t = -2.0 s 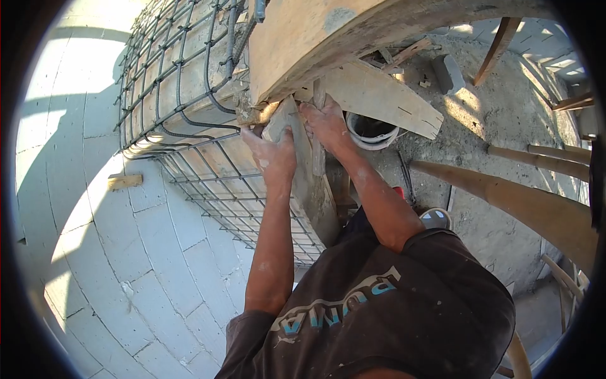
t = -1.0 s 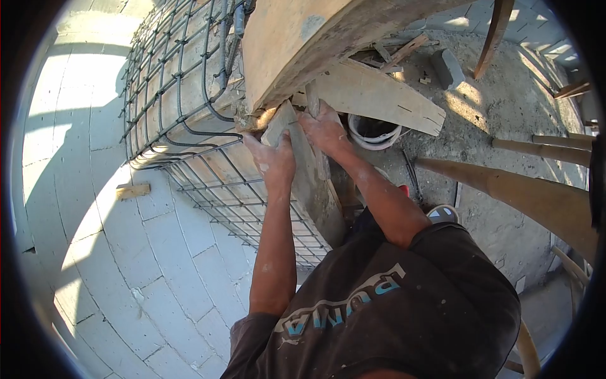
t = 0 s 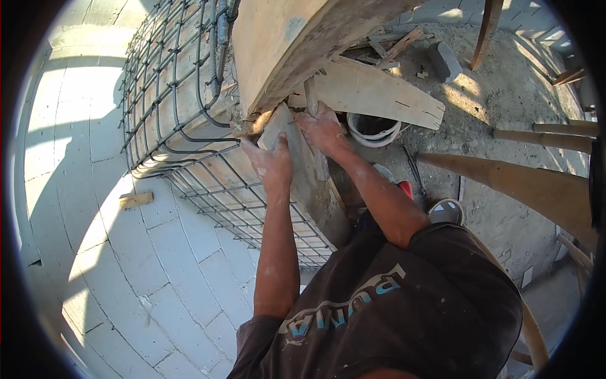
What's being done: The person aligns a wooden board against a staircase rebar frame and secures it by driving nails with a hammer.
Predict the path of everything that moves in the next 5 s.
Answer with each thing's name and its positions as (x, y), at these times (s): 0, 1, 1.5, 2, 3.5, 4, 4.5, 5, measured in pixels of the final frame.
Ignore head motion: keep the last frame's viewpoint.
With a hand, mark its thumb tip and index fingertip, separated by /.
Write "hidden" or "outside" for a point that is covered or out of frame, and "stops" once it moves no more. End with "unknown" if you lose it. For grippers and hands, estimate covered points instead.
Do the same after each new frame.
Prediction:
claw hammer with wooden handle: (314, 118) (309, 121) (321, 122) (338, 140) (292, 130) (346, 137) (368, 163) (350, 145)
long cement-stained wooden board: (308, 180) (307, 180) (303, 194) (304, 198) (301, 199) (301, 199) (308, 187) (311, 183)
right hand: (302, 115)/(309, 117) (292, 104)/(303, 104) (300, 105)/(311, 110) (323, 147)/(325, 131) (284, 143)/(292, 131) (331, 140)/(339, 138) (360, 171)/(364, 179) (340, 150)/(347, 164)

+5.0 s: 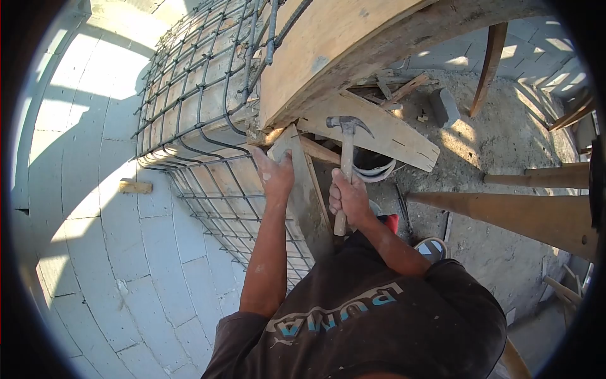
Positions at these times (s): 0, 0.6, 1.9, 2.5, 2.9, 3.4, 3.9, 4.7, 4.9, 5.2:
claw hammer with wooden handle: (346, 166) (388, 157) (386, 160) (325, 167) (330, 165) (378, 157) (340, 167) (312, 171) (352, 162) (347, 162)
long cement-stained wooden board: (307, 197) (308, 197) (309, 197) (307, 200) (308, 198) (308, 196) (304, 195) (305, 210) (304, 196) (306, 197)
right hand: (337, 169)/(341, 183) (373, 152)/(371, 165) (370, 149)/(366, 159) (311, 175)/(318, 183) (314, 177)/(323, 182) (357, 151)/(357, 164) (319, 169)/(324, 182) (301, 183)/(308, 189) (326, 164)/(328, 175) (323, 172)/(329, 183)

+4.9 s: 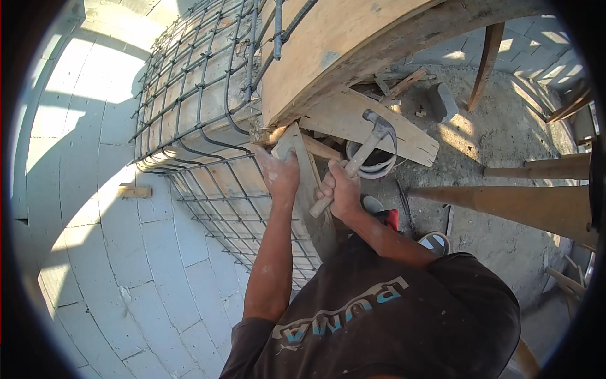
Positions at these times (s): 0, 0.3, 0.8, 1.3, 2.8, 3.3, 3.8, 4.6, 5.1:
claw hammer with wooden handle: (358, 158) (353, 159) (316, 173) (356, 171) (349, 283) (348, 283) (352, 282) (361, 312) (363, 317)
long cement-stained wooden board: (308, 194) (309, 196) (301, 203) (308, 199) (358, 192) stops
left hand: (290, 151)/(260, 146) (292, 150)/(262, 144) (294, 149)/(258, 147) (295, 153)/(262, 144) (371, 354)/(375, 351) (384, 348)/(388, 344) (368, 353)/(374, 349) (364, 366)/(369, 363) (346, 318)/(356, 310)
right hand: (331, 162)/(334, 173) (328, 170)/(334, 180) (304, 187)/(311, 193) (343, 183)/(349, 189) (341, 281)/(344, 281) (347, 283)/(349, 285) (353, 286)/(356, 287) (365, 317)/(372, 316) (367, 323)/(370, 318)

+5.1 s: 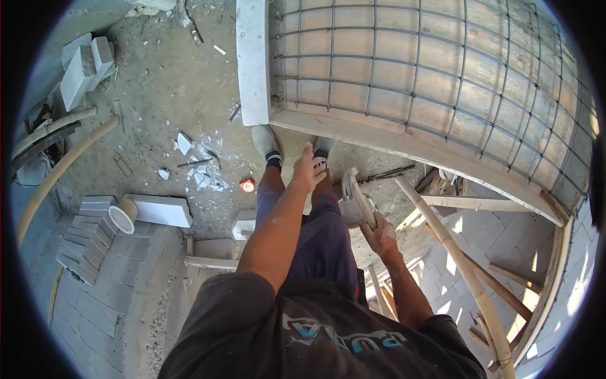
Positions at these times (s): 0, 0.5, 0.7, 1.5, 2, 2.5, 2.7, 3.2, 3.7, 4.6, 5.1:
claw hammer with wooden handle: (362, 204) (371, 178) (374, 170) (371, 176) (369, 197) (380, 181) (373, 186) (320, 223) (296, 239) (300, 252) (307, 247)
long cement-stained wooden board: (421, 148) (409, 162) (411, 160) (409, 162) (414, 168) (417, 171) (419, 171) (403, 143) (409, 107) (431, 108) (447, 84)
left hand: (307, 145)/(312, 154) (327, 130)/(325, 132) (330, 138)/(323, 133) (335, 136)/(323, 132) (328, 147)/(319, 134) (331, 124)/(323, 128) (324, 119)/(324, 125) (319, 119)/(324, 119) (319, 118)/(321, 118) (383, 158)/(386, 139) (416, 158)/(416, 145)
right hand: (361, 221)/(370, 222) (372, 186)/(379, 188) (375, 183)/(382, 185) (373, 192)/(380, 197) (378, 202)/(383, 201) (384, 195)/(388, 197) (373, 199)/(374, 200) (312, 237)/(309, 242) (288, 249)/(283, 253) (293, 258)/(289, 262) (302, 254)/(298, 258)

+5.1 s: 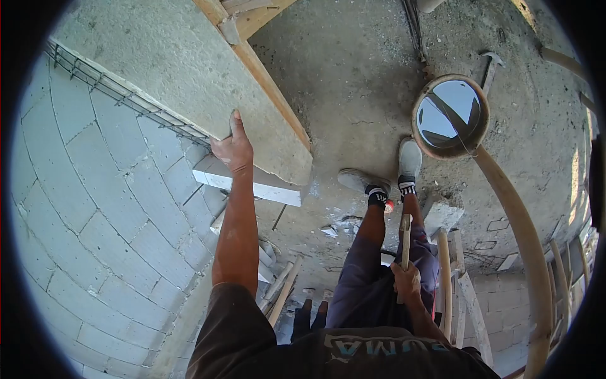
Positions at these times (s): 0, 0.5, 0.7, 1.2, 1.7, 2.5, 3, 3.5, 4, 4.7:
claw hammer with wooden handle: (405, 248) (402, 240) (398, 241) (397, 231) (336, 196) (318, 199) (309, 200) (330, 198) (332, 200) (336, 203)
long cement-stained wooden board: (175, 76) (192, 76) (198, 80) (200, 80) (214, 88) (223, 105) (221, 106) (226, 94) (224, 88) (218, 97)
right hand: (394, 265)/(398, 271) (391, 256)/(394, 263) (387, 258)/(390, 263) (384, 243)/(386, 247) (328, 203)/(326, 212) (307, 200)/(305, 205) (296, 202)/(293, 208) (324, 202)/(323, 211) (295, 200)/(292, 202) (327, 208)/(324, 216)

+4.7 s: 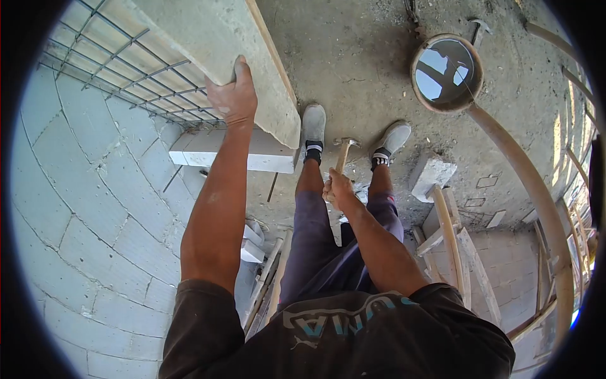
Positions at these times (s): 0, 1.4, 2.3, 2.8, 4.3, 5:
claw hammer with wooden handle: (341, 161) (302, 159) (326, 165) (312, 167) (350, 140) (378, 141)
long cement-stained wooden board: (218, 38) (236, 52) (228, 53) (230, 57) (221, 36) (210, 21)
right hand: (331, 167)/(329, 176) (292, 164)/(291, 169) (310, 165)/(306, 170) (301, 166)/(295, 171) (339, 145)/(336, 151) (370, 152)/(364, 157)

